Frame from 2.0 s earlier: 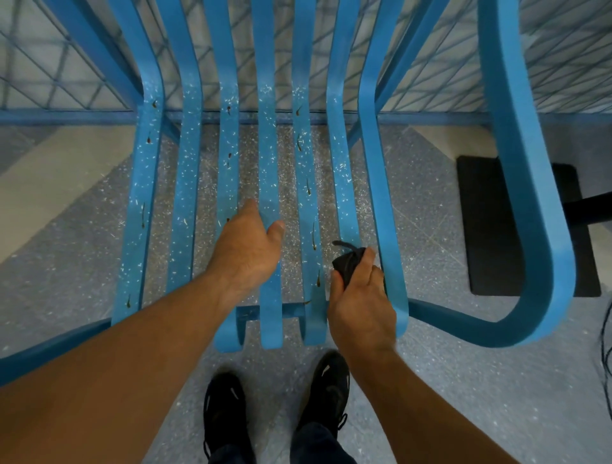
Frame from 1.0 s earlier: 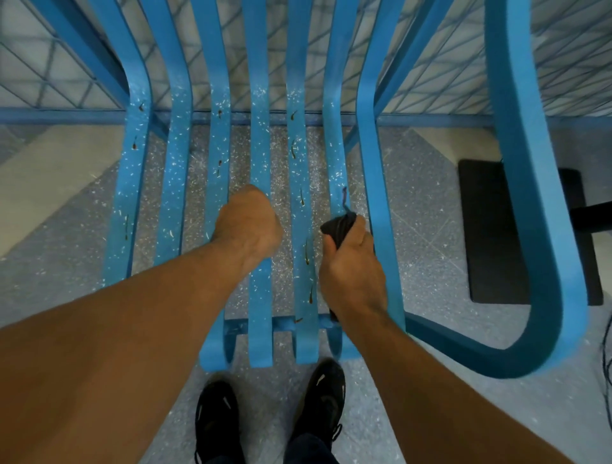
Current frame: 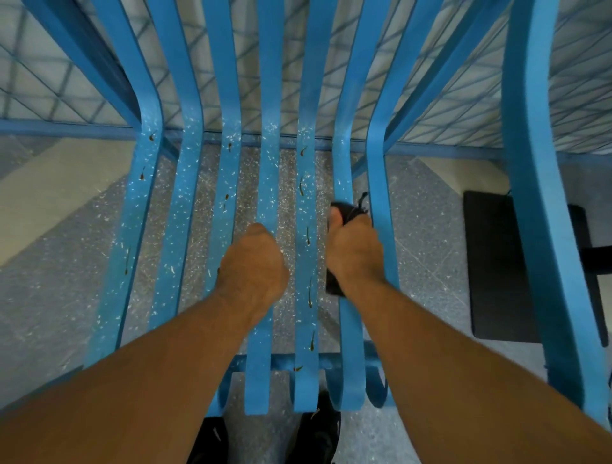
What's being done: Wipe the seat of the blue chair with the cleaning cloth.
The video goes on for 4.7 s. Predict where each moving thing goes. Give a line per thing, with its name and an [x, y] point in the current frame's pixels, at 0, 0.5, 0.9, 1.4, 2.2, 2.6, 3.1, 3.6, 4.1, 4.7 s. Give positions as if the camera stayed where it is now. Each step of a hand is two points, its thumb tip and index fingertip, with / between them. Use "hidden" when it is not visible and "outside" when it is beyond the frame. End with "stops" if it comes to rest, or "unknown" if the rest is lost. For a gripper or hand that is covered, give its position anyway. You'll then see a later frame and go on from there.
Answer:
black cleaning cloth: [345, 213] [344, 240] [340, 182] [346, 202] [343, 135] [356, 93] [344, 136] [342, 178] [357, 83] [343, 126]
left hand: [272, 257]/[261, 241] [272, 252]/[259, 234] [271, 256]/[259, 235] [283, 175]/[267, 159] [285, 168]/[264, 148] [284, 169]/[263, 146] stops
right hand: [336, 206]/[343, 224] [336, 238]/[353, 235] [336, 180]/[354, 175] [334, 194]/[344, 214] [334, 130]/[344, 144] [344, 83]/[371, 74] [346, 121]/[349, 141] [334, 174]/[346, 171] [347, 70]/[382, 63] [350, 108]/[353, 122]

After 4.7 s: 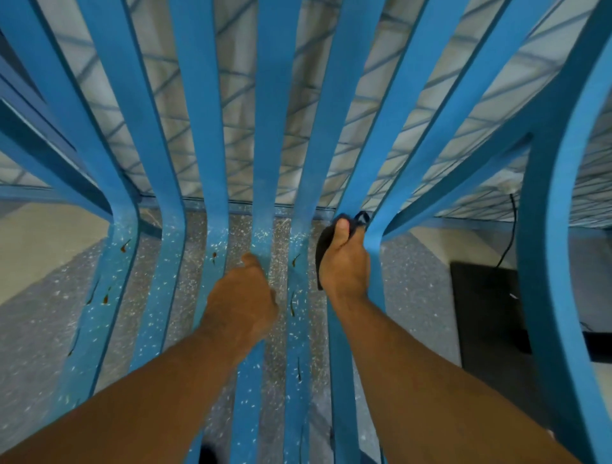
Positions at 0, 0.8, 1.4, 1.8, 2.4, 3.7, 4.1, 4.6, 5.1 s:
black cleaning cloth: [337, 232] [344, 440] [340, 418] outside outside outside outside [300, 460] [295, 431]
left hand: [269, 287]/[247, 251] [268, 295]/[248, 262] [265, 460]/[232, 429] outside outside outside outside [215, 463]/[223, 426] [151, 410]/[93, 364]
right hand: [345, 219]/[347, 225] [320, 446]/[361, 406] [321, 429]/[354, 400] outside outside outside outside [283, 459]/[305, 460] [274, 434]/[306, 437]

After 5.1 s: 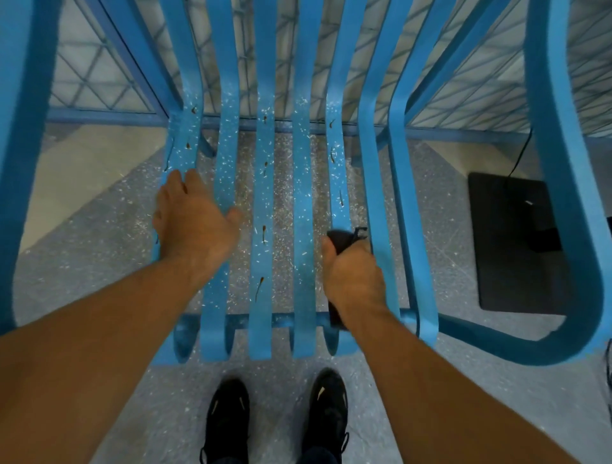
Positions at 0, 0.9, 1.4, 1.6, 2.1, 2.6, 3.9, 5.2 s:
black cleaning cloth: [341, 241] [340, 236] [338, 190] [337, 222] [336, 158] [337, 158] [333, 129] [332, 124]
left hand: [239, 205]/[194, 173] [228, 185]/[224, 187] [230, 180]/[226, 185] [228, 181]/[226, 184] [231, 180]/[223, 180] [230, 183]/[217, 179] [233, 133]/[223, 128] [232, 134]/[223, 129]
right hand: [326, 237]/[349, 252] [325, 243]/[358, 222] [325, 187]/[350, 193] [323, 230]/[355, 203] [327, 150]/[344, 169] [326, 150]/[342, 168] [320, 121]/[339, 132] [335, 96]/[345, 117]

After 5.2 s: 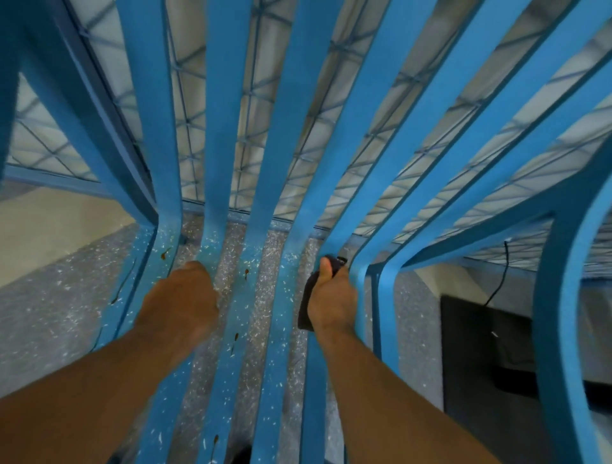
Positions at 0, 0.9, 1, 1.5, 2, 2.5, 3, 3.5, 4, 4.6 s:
black cleaning cloth: [318, 279] [334, 233] [355, 210] [326, 249] [315, 351] [307, 422] [309, 459] outside outside [268, 412]
left hand: [204, 289]/[195, 280] [205, 286]/[195, 279] [210, 285]/[196, 280] [208, 288]/[197, 281] [202, 293]/[194, 281] [197, 349]/[182, 310] [150, 459]/[124, 409] outside outside/[23, 458] [126, 445]/[100, 436]
right hand: [327, 257]/[333, 268] [325, 217]/[349, 220] [347, 193]/[372, 193] [312, 235]/[335, 246] [297, 350]/[328, 338] [285, 441]/[345, 402] outside/[330, 441] outside outside [252, 410]/[283, 415]

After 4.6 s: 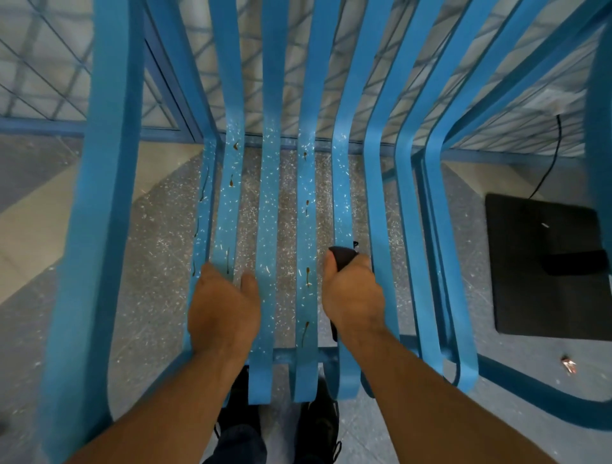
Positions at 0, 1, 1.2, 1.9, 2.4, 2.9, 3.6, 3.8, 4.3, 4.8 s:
black cleaning cloth: [342, 257] [342, 257] [341, 232] [339, 172] [341, 165] [342, 126] [335, 118] [330, 152] [341, 150] [339, 193]
left hand: [247, 268]/[225, 270] [238, 215]/[228, 220] [238, 203]/[226, 206] [240, 170]/[228, 179] [243, 169]/[228, 180] [243, 167]/[232, 179] [243, 166]/[235, 177] [242, 168]/[233, 181] [241, 170]/[229, 182] [240, 172]/[229, 184]
right hand: [331, 253]/[354, 263] [326, 267]/[359, 247] [328, 228]/[346, 238] [329, 164]/[346, 178] [331, 161]/[352, 160] [334, 113]/[356, 109] [352, 95]/[349, 110] [347, 125]/[346, 146] [327, 142]/[350, 148] [319, 196]/[356, 179]

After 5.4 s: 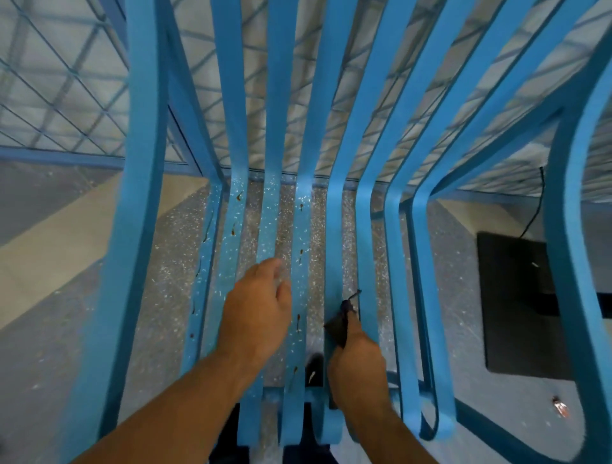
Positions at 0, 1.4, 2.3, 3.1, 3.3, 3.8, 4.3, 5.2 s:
black cleaning cloth: [339, 323] [265, 321] [313, 315] [299, 314] [299, 309] [297, 320] [296, 333] [300, 270]
left hand: [286, 275]/[283, 257] [277, 347]/[268, 367] [311, 333]/[297, 320] [316, 326]/[277, 315] [316, 311]/[287, 316] [316, 322]/[286, 328] [315, 337]/[287, 340] [312, 277]/[286, 270]
right hand: [348, 347]/[351, 302] [324, 316]/[323, 303] [346, 314]/[348, 303] [343, 314]/[349, 290] [341, 315]/[349, 288] [343, 315]/[346, 288] [345, 315]/[352, 288] [338, 269]/[345, 242]

